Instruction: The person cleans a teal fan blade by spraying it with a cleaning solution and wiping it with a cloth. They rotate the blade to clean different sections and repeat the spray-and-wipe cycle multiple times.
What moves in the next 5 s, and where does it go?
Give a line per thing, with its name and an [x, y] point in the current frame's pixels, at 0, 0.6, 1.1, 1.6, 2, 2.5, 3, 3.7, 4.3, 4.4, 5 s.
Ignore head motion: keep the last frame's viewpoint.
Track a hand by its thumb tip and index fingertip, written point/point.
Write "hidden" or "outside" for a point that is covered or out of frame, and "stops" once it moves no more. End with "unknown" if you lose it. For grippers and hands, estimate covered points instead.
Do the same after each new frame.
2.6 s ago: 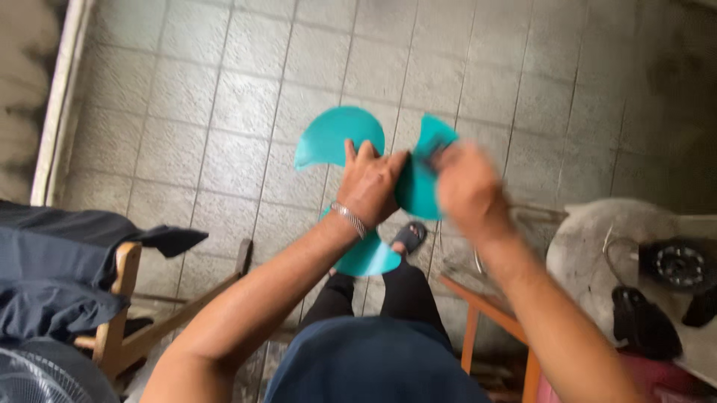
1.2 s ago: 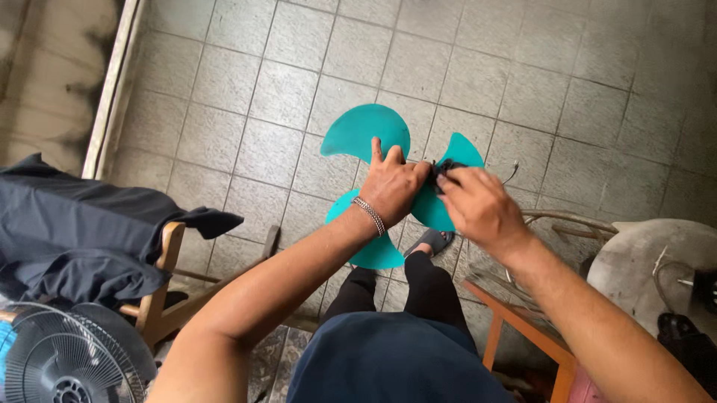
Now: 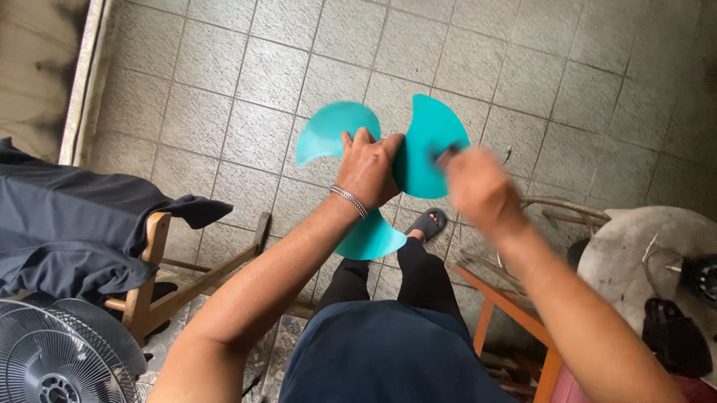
teal three-blade fan propeller: [375, 174] [375, 169] [384, 175] [373, 168] [381, 173] [371, 197] [395, 185] [395, 180] [393, 181] [396, 182] [396, 169]
small dark cloth: [444, 156] [461, 156] [459, 122] [437, 166] [430, 151] [457, 148] [490, 142] [446, 143] [424, 177] [450, 133] [428, 160]
left hand: [400, 176]/[400, 147] [395, 172]/[399, 136] [399, 174]/[410, 146] [395, 172]/[401, 138] [396, 173]/[410, 146] [392, 232]/[402, 133] [345, 191]/[335, 169] [384, 176]/[380, 186] [386, 177]/[376, 194] [386, 180]/[376, 195] [386, 166]/[392, 174]
right hand: [449, 166]/[447, 163] [464, 171]/[463, 166] [462, 134]/[460, 124] [446, 177]/[440, 167] [440, 154]/[435, 153] [458, 163]/[454, 146] [488, 154]/[487, 137] [456, 170]/[445, 152] [444, 185]/[435, 175] [452, 154]/[448, 146] [431, 176]/[428, 162]

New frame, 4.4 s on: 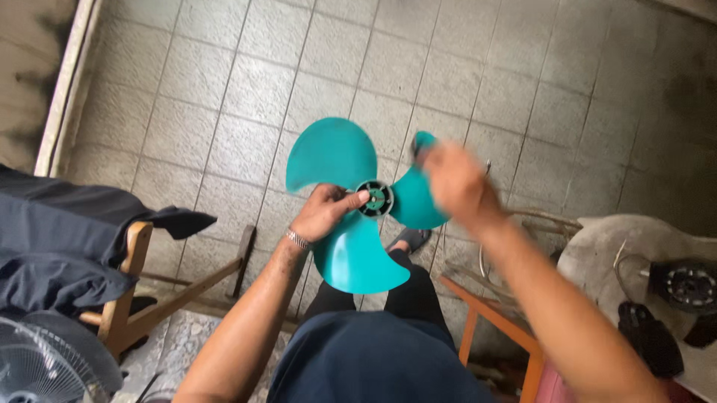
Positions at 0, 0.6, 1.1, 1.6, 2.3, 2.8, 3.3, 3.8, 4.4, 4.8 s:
teal three-blade fan propeller: [374, 198] [373, 186] [373, 183] [366, 179] [353, 178] [362, 180] [358, 179] [363, 189] [343, 174] [359, 184]
small dark cloth: [421, 151] [400, 177] [401, 173] [398, 178] [493, 145] [412, 168] [436, 151] [423, 123] [483, 164] [432, 132]
left hand: [364, 196]/[355, 211] [362, 183]/[369, 190] [363, 178]/[365, 189] [354, 174]/[362, 175] [341, 171]/[350, 180] [350, 175]/[359, 180] [345, 176]/[354, 181] [351, 183]/[356, 191] [330, 176]/[340, 182] [348, 183]/[355, 187]
right hand: [424, 171]/[420, 163] [403, 193]/[400, 179] [406, 189]/[399, 179] [396, 194]/[392, 181] [485, 166]/[484, 155] [423, 194]/[415, 179] [435, 184]/[430, 164] [440, 139]/[432, 115] [473, 183]/[478, 167] [430, 156]/[429, 145]

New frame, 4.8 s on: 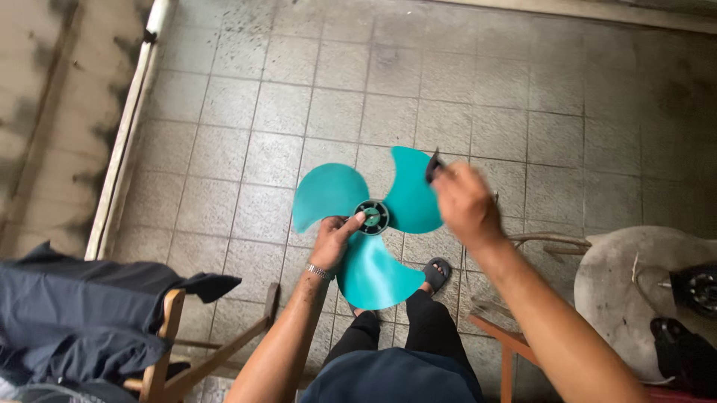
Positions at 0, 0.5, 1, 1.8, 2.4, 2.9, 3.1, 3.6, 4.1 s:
teal three-blade fan propeller: [371, 217] [382, 227] [383, 228] [378, 224] [382, 222] [380, 232] [387, 233] [435, 222] [444, 225]
small dark cloth: [435, 169] [426, 165] [471, 147] [494, 164] [398, 206] [491, 182] [484, 221] [466, 309] [454, 319]
left hand: [361, 216]/[366, 220] [373, 226]/[374, 234] [374, 222]/[367, 233] [370, 218]/[367, 225] [379, 219]/[375, 222] [374, 228]/[369, 231] [381, 227]/[370, 230] [326, 192]/[333, 187] [432, 217]/[430, 220]
right hand: [435, 191]/[432, 181] [435, 178]/[430, 175] [478, 155]/[476, 150] [490, 167]/[490, 164] [407, 226]/[399, 214] [493, 191]/[491, 189] [492, 226]/[487, 224] [471, 291]/[468, 285] [442, 306]/[445, 298]

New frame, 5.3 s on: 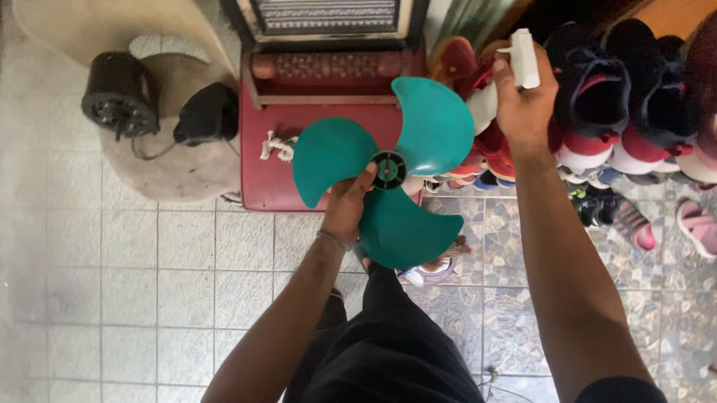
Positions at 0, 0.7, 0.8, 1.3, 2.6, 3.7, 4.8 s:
teal three-blade fan propeller: [387, 170] [259, 226] [250, 239] [237, 271] [246, 282] [238, 279] [234, 273]
white spray bottle: [496, 92] [382, 191] [336, 224] [265, 264] [242, 250] [231, 276] [235, 263]
left hand: [369, 167]/[374, 172] [238, 230]/[248, 218] [229, 243]/[243, 232] [218, 287]/[235, 274] [232, 300]/[246, 283] [223, 298]/[240, 283] [216, 290]/[239, 276]
right hand: [501, 62]/[510, 45] [436, 121]/[421, 109] [362, 175]/[355, 163] [233, 239]/[238, 226] [208, 244]/[214, 230] [229, 263]/[235, 248] [227, 240]/[229, 227]

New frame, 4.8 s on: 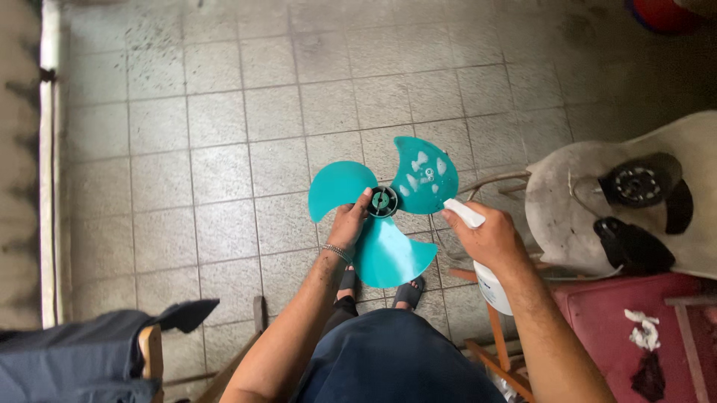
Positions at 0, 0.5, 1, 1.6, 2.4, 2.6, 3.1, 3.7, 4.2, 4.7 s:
teal three-blade fan propeller: [382, 201] [427, 207] [557, 322] [553, 296] [458, 222] [446, 229] [464, 231] [466, 222] stops
small dark cloth: [648, 377] [648, 377] [648, 377] [648, 377] outside outside [626, 195] [575, 211] [585, 182] [556, 198]
white spray bottle: [487, 269] [586, 309] outside outside outside outside hidden hidden hidden hidden
left hand: [368, 192]/[375, 204] [423, 191]/[419, 208] [572, 305]/[557, 309] [561, 278]/[555, 286] [455, 207]/[456, 216] [441, 215]/[445, 222] [455, 219]/[456, 224] [458, 211]/[454, 218] [450, 210]/[446, 215] [458, 211]/[455, 220]
right hand: [444, 214]/[450, 208] [518, 257]/[524, 251] outside outside [590, 328]/[600, 321] [605, 300]/[607, 292] [536, 222]/[542, 195] [521, 212]/[514, 203] [524, 199]/[517, 191] [513, 202]/[506, 196]

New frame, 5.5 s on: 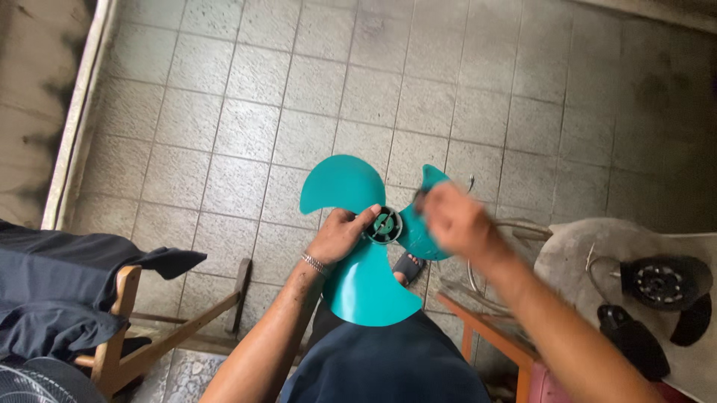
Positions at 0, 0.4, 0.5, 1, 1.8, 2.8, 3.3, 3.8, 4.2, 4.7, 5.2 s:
teal three-blade fan propeller: [383, 225] [384, 221] [383, 216] [383, 216] [385, 201] [375, 214] [367, 212] [361, 213] [371, 213] [367, 211] [364, 206]
small dark cloth: [421, 201] [410, 202] [410, 195] [409, 199] [409, 212] [409, 201] [431, 143] [445, 158] [440, 162] [430, 169] [431, 183]
left hand: [377, 208]/[375, 221] [377, 206]/[378, 213] [375, 203]/[378, 213] [372, 201]/[375, 212] [368, 186]/[373, 193] [365, 198]/[371, 207] [362, 199]/[350, 215] [359, 197]/[361, 207] [367, 197]/[358, 213] [365, 195]/[360, 209] [361, 191]/[356, 203]
right hand: [429, 210]/[427, 209] [415, 215]/[408, 204] [413, 218]/[406, 206] [409, 221]/[404, 208] [416, 234]/[409, 220] [424, 203]/[417, 193] [434, 166]/[427, 156] [449, 180]/[443, 172] [445, 177]/[442, 168] [441, 182]/[440, 172] [437, 186]/[438, 184]

